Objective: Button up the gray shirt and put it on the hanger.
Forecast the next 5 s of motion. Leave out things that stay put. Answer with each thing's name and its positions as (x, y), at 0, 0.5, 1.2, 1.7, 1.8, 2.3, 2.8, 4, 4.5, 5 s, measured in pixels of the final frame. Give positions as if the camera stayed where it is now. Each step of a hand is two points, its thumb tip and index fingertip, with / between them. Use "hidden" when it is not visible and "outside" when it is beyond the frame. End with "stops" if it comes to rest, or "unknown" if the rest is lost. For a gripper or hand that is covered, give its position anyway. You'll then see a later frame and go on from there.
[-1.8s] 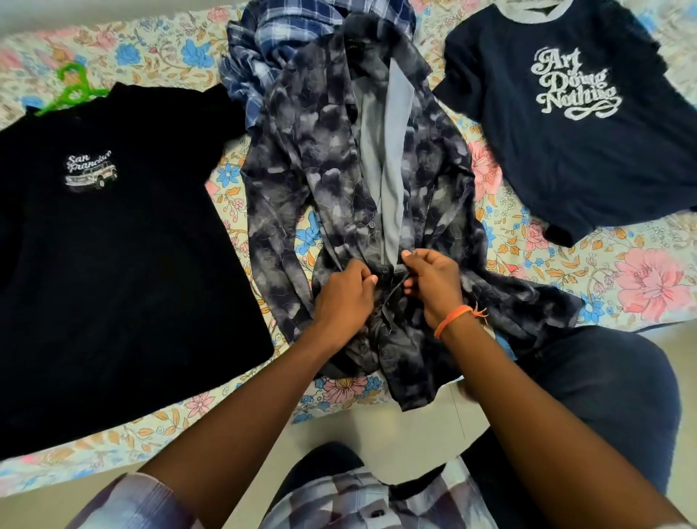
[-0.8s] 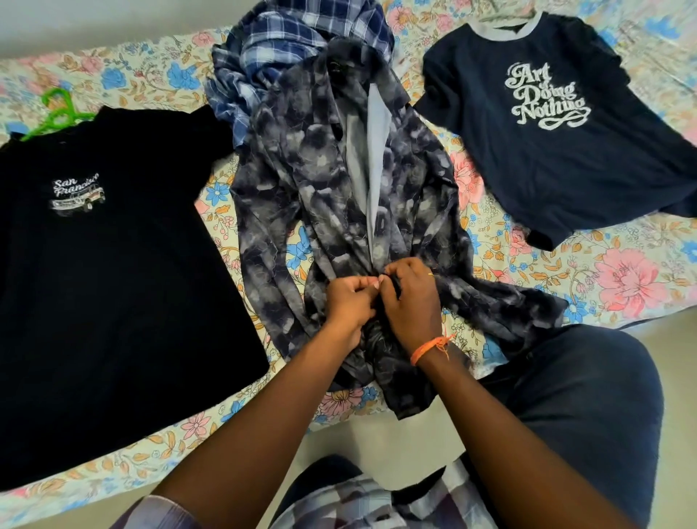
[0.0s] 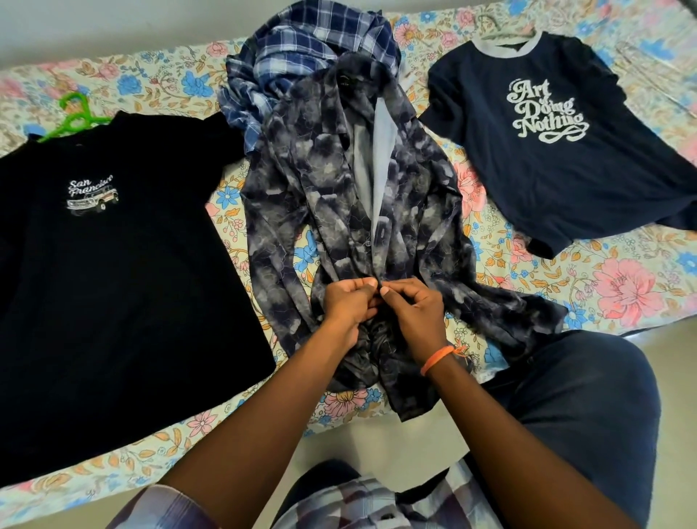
left hand: (373, 282)/(377, 283) (381, 283)/(379, 286) (372, 287)/(371, 289) (375, 280)/(375, 283) (374, 282)/(377, 282) (367, 284)/(360, 276) (371, 277)/(371, 271) (371, 249)/(373, 257) (385, 277)/(386, 282) (379, 272)/(383, 278)
right hand: (384, 290)/(381, 284) (378, 301)/(374, 297) (379, 292)/(382, 286) (379, 293)/(387, 282) (379, 293)/(387, 282) (378, 287)/(392, 274) (383, 285)/(391, 276) (391, 257)/(391, 263) (399, 280)/(398, 281) (390, 281)/(389, 281)

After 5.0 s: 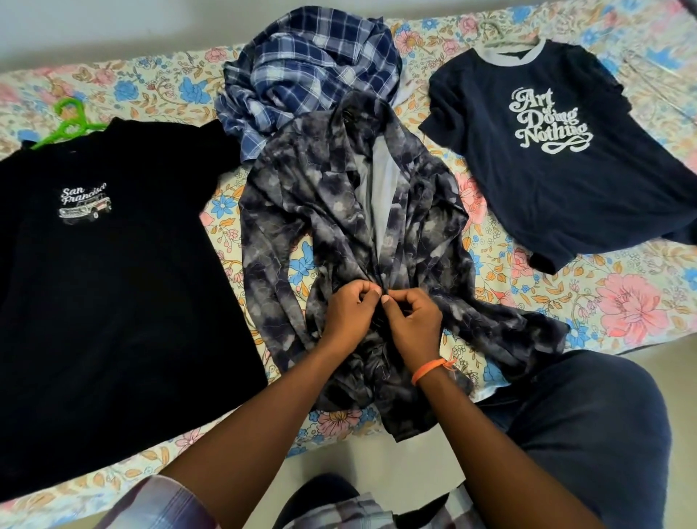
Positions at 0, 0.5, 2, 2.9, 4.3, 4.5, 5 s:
gray patterned button-up shirt: (363, 260) (361, 258) (365, 259) (367, 254) (381, 281) (381, 291) (381, 304)
left hand: (375, 287)/(380, 292) (374, 288)/(380, 291) (374, 285)/(381, 301) (370, 266)/(360, 262) (381, 243)/(383, 251) (380, 254)/(387, 264) (379, 259)/(386, 269)
right hand: (387, 296)/(385, 297) (389, 297)/(384, 288) (378, 291)/(383, 290) (394, 255)/(395, 246) (396, 245)/(397, 244) (401, 260)/(401, 257) (393, 271)/(394, 264)

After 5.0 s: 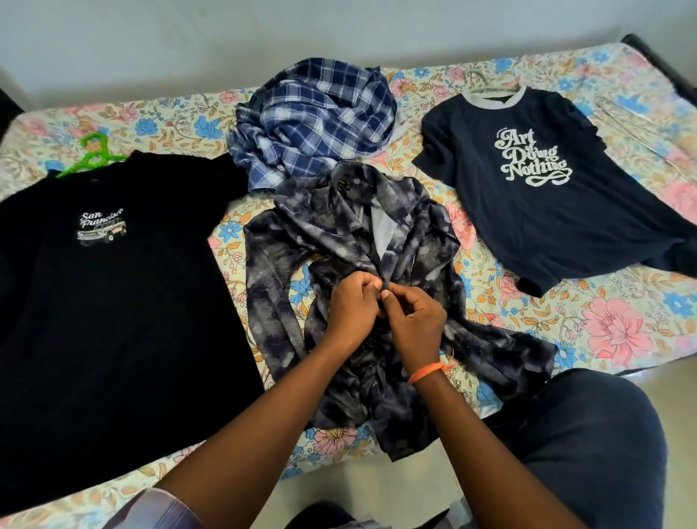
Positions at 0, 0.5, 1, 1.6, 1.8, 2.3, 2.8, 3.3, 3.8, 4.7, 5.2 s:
gray patterned button-up shirt: (376, 322) (375, 321) (369, 321) (366, 318) (364, 318) (370, 313) (371, 306) (369, 306) (372, 299) (369, 311) (375, 312)
left hand: (374, 280)/(381, 290) (372, 286)/(380, 293) (372, 280)/(374, 285) (368, 288)/(375, 297) (369, 290)/(373, 299) (372, 277)/(355, 286) (359, 268)/(360, 272) (365, 263)/(361, 266) (391, 207)/(390, 211) (370, 245)/(378, 254) (371, 248)/(377, 253)
right hand: (387, 291)/(388, 284) (385, 294)/(385, 290) (376, 292)/(378, 291) (376, 292)/(377, 293) (382, 291)/(379, 294) (384, 264)/(390, 263) (394, 259)/(394, 263) (394, 259)/(394, 263) (398, 216)/(398, 218) (385, 250)/(385, 250) (385, 259)/(379, 257)

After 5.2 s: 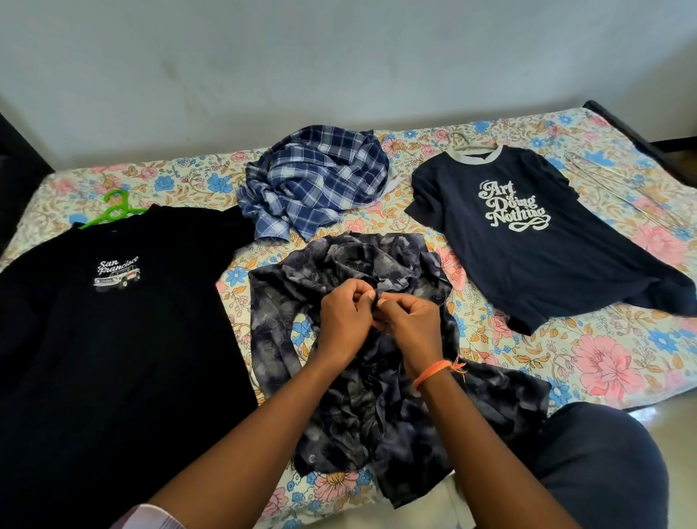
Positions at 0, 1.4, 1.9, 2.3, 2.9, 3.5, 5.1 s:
gray patterned button-up shirt: (372, 351) (367, 357) (367, 362) (373, 368) (370, 360) (366, 358) (417, 247)
left hand: (367, 291)/(373, 295) (371, 307)/(377, 309) (370, 306)/(375, 312) (377, 334)/(371, 341) (358, 314)/(369, 316) (337, 296)/(330, 275) (448, 243)/(434, 247)
right hand: (381, 301)/(375, 299) (376, 316)/(381, 311) (378, 312)/(378, 311) (396, 301)/(398, 311) (416, 316)/(421, 306) (412, 339)/(425, 345) (634, 219)/(659, 208)

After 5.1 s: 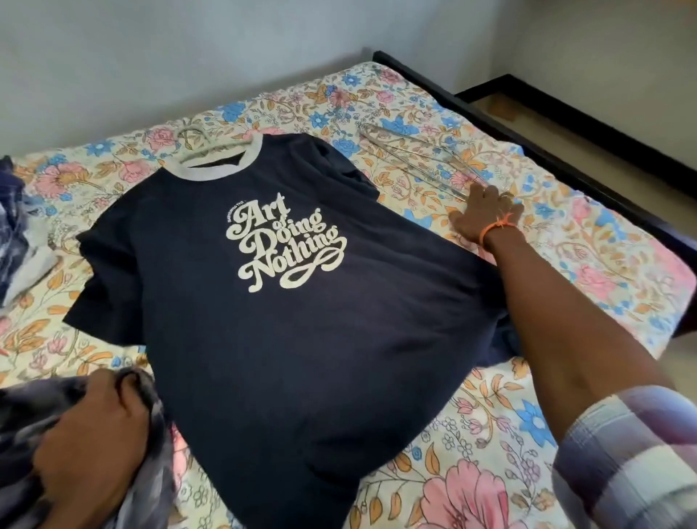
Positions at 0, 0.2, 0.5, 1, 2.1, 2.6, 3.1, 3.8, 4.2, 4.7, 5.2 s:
gray patterned button-up shirt: (27, 447) outside outside outside hidden hidden hidden hidden hidden hidden hidden
metal wire hanger: (425, 161) (426, 173) (430, 168) (322, 233) hidden hidden hidden hidden hidden hidden hidden
left hand: (137, 383)/(123, 392) (126, 380)/(117, 394) (121, 379)/(112, 394) (94, 399)/(83, 409) unknown
right hand: (455, 207)/(478, 182) (480, 217)/(479, 215) (473, 217)/(480, 211) (405, 285)/(399, 301) unknown

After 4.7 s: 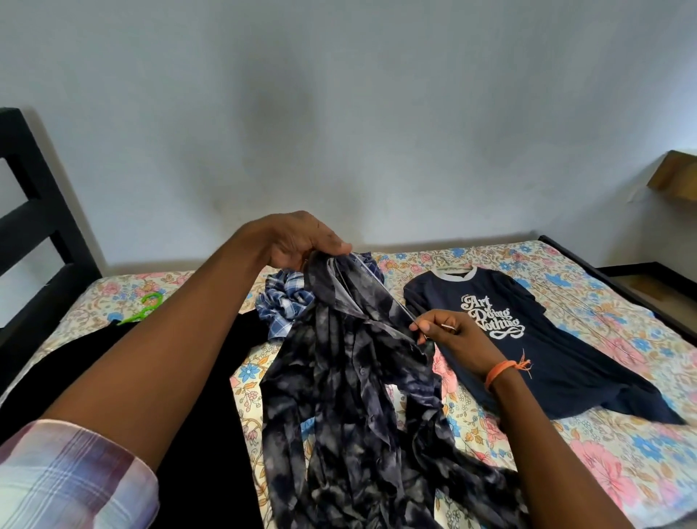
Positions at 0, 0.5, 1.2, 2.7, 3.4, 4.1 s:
gray patterned button-up shirt: (354, 409) (358, 422) (357, 421) (501, 443) (486, 474) (492, 454)
metal wire hanger: (381, 300) (392, 318) (405, 296) (595, 369) (496, 401) (508, 383)
navy T-shirt with white collar and lettering: (506, 338) (506, 338) (506, 338) (506, 338) (506, 338) (493, 301)
left hand: (347, 254)/(344, 262) (383, 257)/(379, 255) (388, 297)/(378, 277) (551, 349)/(517, 346) (460, 390)/(448, 392) (468, 374)/(457, 376)
right hand: (422, 321)/(414, 331) (404, 318)/(394, 318) (400, 224)/(415, 239) (644, 384)/(653, 405) (560, 390)/(561, 411) (503, 298)/(505, 310)

